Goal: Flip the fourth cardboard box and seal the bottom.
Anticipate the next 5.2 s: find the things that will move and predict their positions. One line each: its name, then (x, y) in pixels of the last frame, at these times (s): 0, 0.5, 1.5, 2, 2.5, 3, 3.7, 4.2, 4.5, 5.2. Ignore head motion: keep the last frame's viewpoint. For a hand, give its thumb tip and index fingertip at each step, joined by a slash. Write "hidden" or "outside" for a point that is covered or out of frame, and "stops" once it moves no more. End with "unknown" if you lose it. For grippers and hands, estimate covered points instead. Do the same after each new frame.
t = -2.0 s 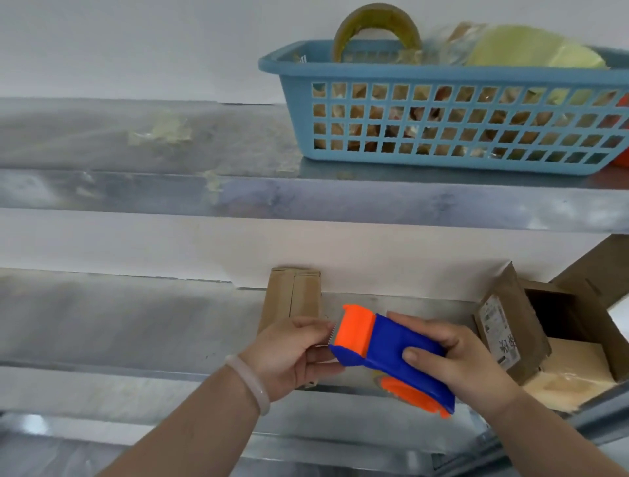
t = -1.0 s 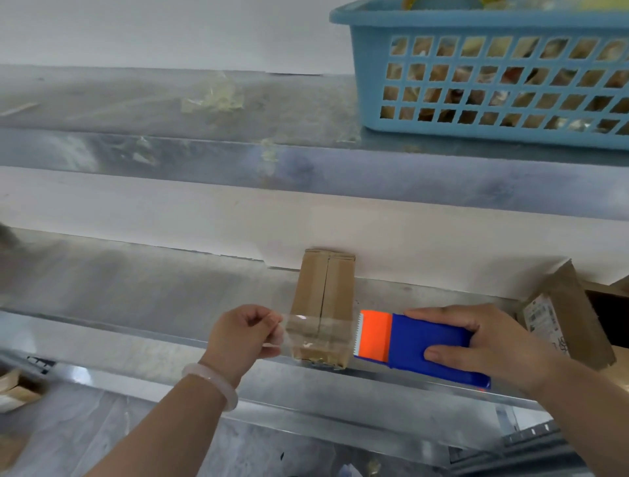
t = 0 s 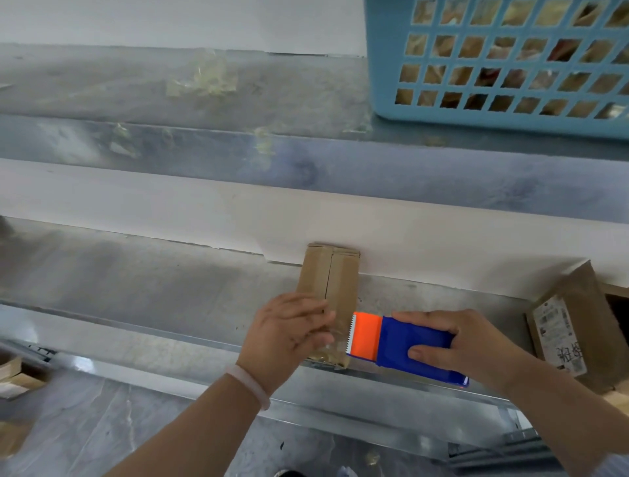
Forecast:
blue and orange tape dispenser: (406, 345) (456, 352) (455, 308) (429, 332) stops
left hand: (332, 331)/(332, 313) (333, 335)/(335, 320) (334, 337)/(335, 320) (332, 338)/(335, 320) (326, 335)/(332, 318) (315, 334)/(324, 315) (318, 310)/(307, 281) (307, 309)/(298, 285) (297, 310)/(294, 288) (290, 304)/(295, 286)
right hand: (408, 352)/(396, 314) (458, 357)/(439, 315) (452, 340)/(438, 305) (411, 378)/(402, 351) (356, 323)/(347, 318) (335, 335)/(343, 304) (332, 316)/(352, 297) (345, 317)/(354, 299) stops

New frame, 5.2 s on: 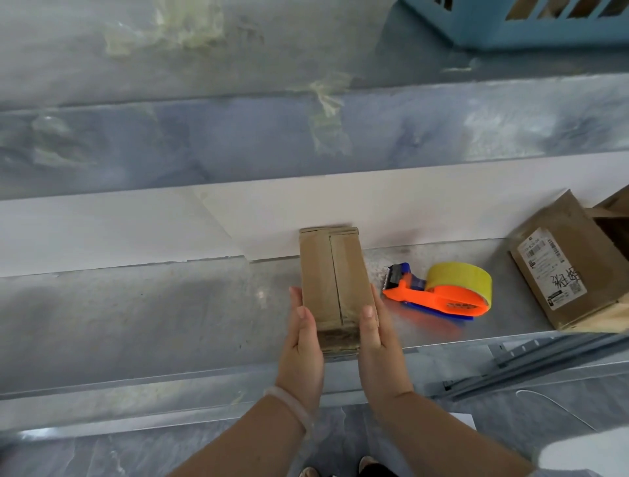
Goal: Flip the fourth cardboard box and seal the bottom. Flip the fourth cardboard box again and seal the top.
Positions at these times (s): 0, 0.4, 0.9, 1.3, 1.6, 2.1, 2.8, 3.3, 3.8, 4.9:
blue and orange tape dispenser: (439, 292) (439, 292) (439, 292) (439, 292) (439, 292) (432, 291) (454, 307) (482, 298) (488, 328) (502, 338)
small closed cardboard box: (336, 288) (331, 307) (315, 312) (319, 312) (327, 298) (334, 281) stops
left hand: (305, 305)/(298, 282) (297, 308)/(279, 284) (274, 298)/(252, 281) (282, 317)/(273, 290) (336, 345)/(304, 288) (383, 301)/(379, 265) (450, 299)/(448, 299) (467, 307)/(460, 297) (398, 283)/(418, 296) (255, 274)/(267, 276)
right hand: (366, 303)/(365, 281) (376, 314)/(359, 300) (351, 310)/(363, 283) (360, 296)/(387, 269) (340, 320)/(355, 288) (455, 302)/(464, 257) (517, 301)/(510, 278) (515, 276)/(474, 261) (510, 319)/(494, 299) (505, 340)/(498, 322)

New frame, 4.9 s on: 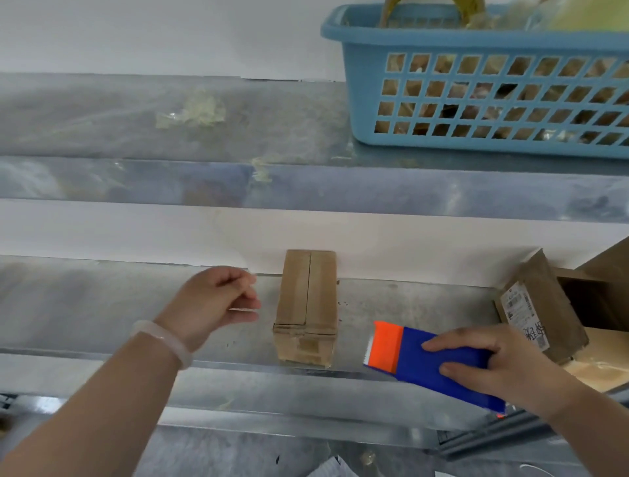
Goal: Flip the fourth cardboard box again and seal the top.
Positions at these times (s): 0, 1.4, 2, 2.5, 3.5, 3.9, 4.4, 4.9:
blue and orange tape dispenser: (432, 365) (387, 349) (396, 344) (382, 339) (412, 336) (394, 346) (392, 343) (426, 307)
left hand: (243, 280)/(252, 284) (318, 319)/(321, 325) (262, 325)/(265, 330) (272, 329)/(271, 336) (320, 335)/(326, 319) stops
right hand: (437, 367)/(425, 348) (404, 364)/(389, 335) (412, 360)/(394, 331) (392, 350)/(377, 324) (416, 348)/(404, 323) (381, 352)/(372, 332) (381, 331)/(371, 316) (440, 347)/(413, 310)

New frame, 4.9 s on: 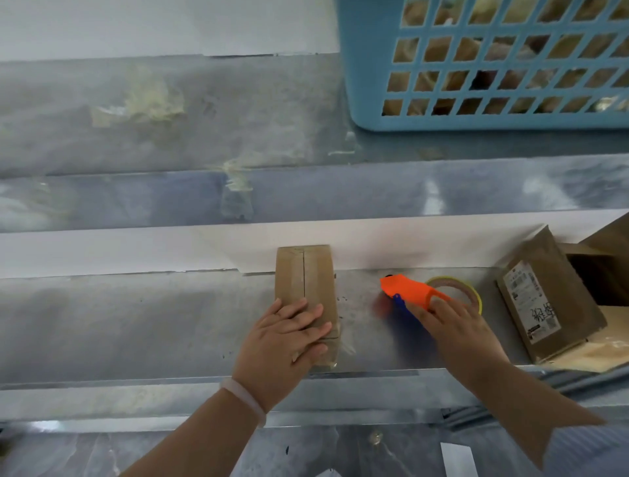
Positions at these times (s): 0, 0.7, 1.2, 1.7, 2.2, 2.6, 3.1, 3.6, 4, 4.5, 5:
blue and orange tape dispenser: (430, 297) (413, 320) stops
small closed cardboard box: (306, 298) (306, 298) (306, 298) (306, 298) (306, 301) (307, 299) (309, 300) (298, 323) (292, 328) stops
left hand: (324, 342)/(328, 324) (325, 342)/(328, 327) (324, 343)/(321, 325) (294, 341)/(301, 316) (276, 332)/(273, 302) (297, 314)/(284, 290) (282, 311)/(280, 291) (253, 303)/(238, 280) (242, 307)/(234, 287) (252, 294)/(239, 277) (247, 297)/(251, 280)
right hand: (448, 337)/(416, 300) (351, 316)/(349, 304) (341, 321)/(334, 300) (330, 338)/(328, 316) (324, 349)/(345, 311) (317, 314)/(332, 289) (322, 308)/(335, 289) (334, 320)/(321, 305) (331, 309)/(350, 284) (315, 304)/(344, 274) (323, 300)/(343, 273)

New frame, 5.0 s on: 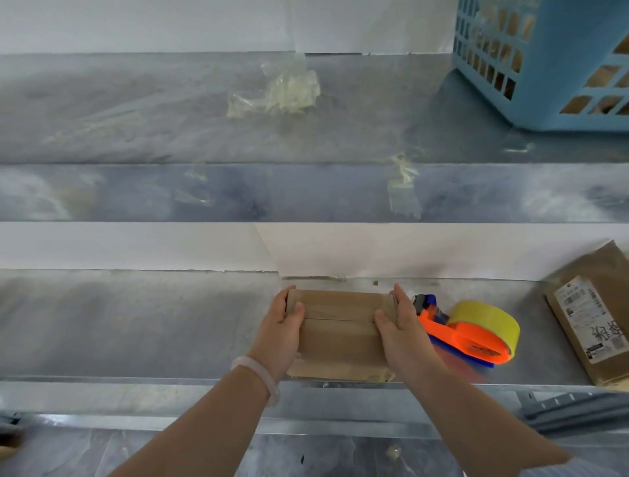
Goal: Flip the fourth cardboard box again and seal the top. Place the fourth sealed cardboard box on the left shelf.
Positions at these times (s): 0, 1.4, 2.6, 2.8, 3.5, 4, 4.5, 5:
small closed cardboard box: (340, 333) (341, 336) (5, 396) outside outside outside stops
left hand: (299, 300)/(302, 283) (302, 316)/(290, 289) outside outside outside outside outside outside/(36, 362)
right hand: (377, 307)/(394, 280) (375, 318)/(399, 291) outside/(11, 333) outside outside outside outside (65, 460)/(105, 405)

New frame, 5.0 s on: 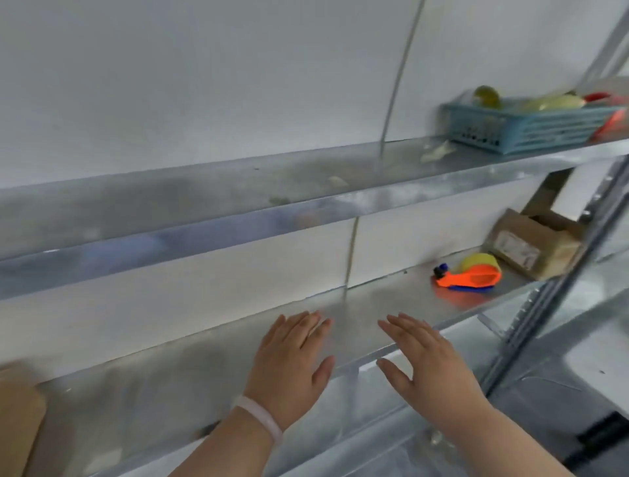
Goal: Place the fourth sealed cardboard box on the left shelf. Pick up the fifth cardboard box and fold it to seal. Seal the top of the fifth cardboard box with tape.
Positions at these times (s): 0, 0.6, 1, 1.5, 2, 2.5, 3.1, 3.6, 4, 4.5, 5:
blue and orange tape dispenser: (469, 274) (469, 274) (469, 274) (469, 274) (469, 274) (469, 274) (496, 259) (452, 277) (493, 238) stops
cardboard box with loose flaps and handwritten label: (536, 244) (536, 244) (536, 244) (545, 240) (532, 250) (529, 250) (519, 255) (491, 267) (489, 266) stops
left hand: (330, 357)/(328, 325) (544, 297)/(542, 273) (535, 256)/(533, 241) (525, 248)/(522, 232) (525, 244)/(516, 230) (516, 245)/(506, 210) (499, 253)/(499, 252) (444, 288)/(424, 283) (499, 256)/(483, 245) (465, 259)/(444, 253) (452, 259)/(449, 265)
right hand: (380, 365)/(383, 329) (591, 313)/(592, 284) (570, 259)/(579, 239) (556, 242)/(553, 239) (570, 254)/(565, 242) (557, 248)/(564, 212) (553, 245)/(536, 232) (523, 254)/(500, 239) (516, 254)/(496, 243) (508, 261)/(489, 251) (512, 254)/(490, 244)

